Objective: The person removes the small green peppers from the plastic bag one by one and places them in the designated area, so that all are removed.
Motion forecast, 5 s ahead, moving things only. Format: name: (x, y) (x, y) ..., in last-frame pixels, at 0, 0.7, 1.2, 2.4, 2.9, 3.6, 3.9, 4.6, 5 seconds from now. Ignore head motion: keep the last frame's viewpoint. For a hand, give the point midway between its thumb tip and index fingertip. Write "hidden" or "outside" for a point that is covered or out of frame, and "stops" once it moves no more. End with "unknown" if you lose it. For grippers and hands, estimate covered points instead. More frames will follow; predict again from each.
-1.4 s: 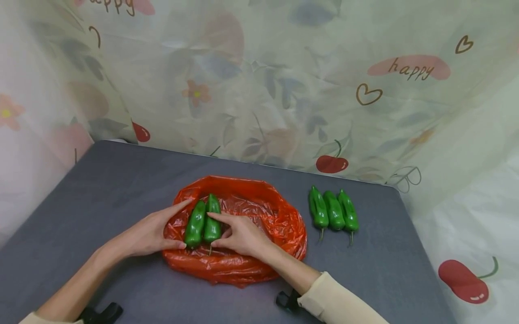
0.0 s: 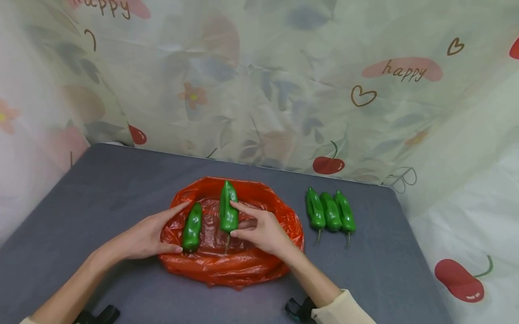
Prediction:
long green pepper with stem: (229, 208) (246, 208) (262, 212) (295, 229) (308, 237) (323, 245) (327, 249) stops
right hand: (232, 216) (249, 215) (264, 220) (296, 235) (309, 243) (323, 250) (327, 253) stops

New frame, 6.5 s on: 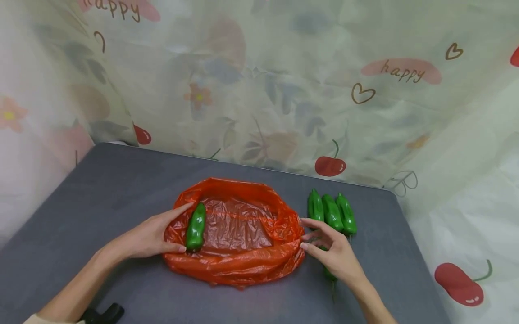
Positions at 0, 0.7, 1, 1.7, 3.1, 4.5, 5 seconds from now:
small green pepper: (195, 228) (195, 228) (195, 228) (195, 228) (194, 228) (218, 223) (236, 224)
right hand: (300, 229) (261, 224) (245, 224) (217, 223) (191, 231) (217, 226) (234, 227)

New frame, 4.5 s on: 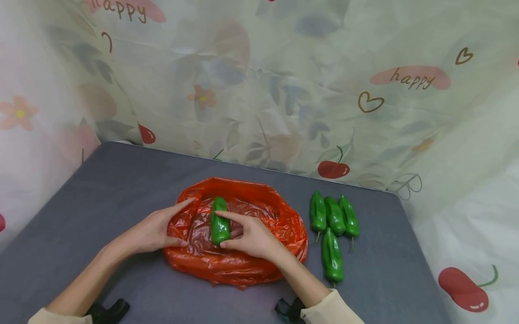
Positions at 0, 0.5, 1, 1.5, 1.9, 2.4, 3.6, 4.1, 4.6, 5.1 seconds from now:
small green pepper: (220, 222) (238, 224) (255, 225) (274, 227) (294, 233) (314, 238) (350, 254) (351, 258) stops
right hand: (219, 226) (236, 227) (253, 227) (274, 230) (293, 236) (313, 242) (346, 255) (346, 258) (345, 259) (356, 256)

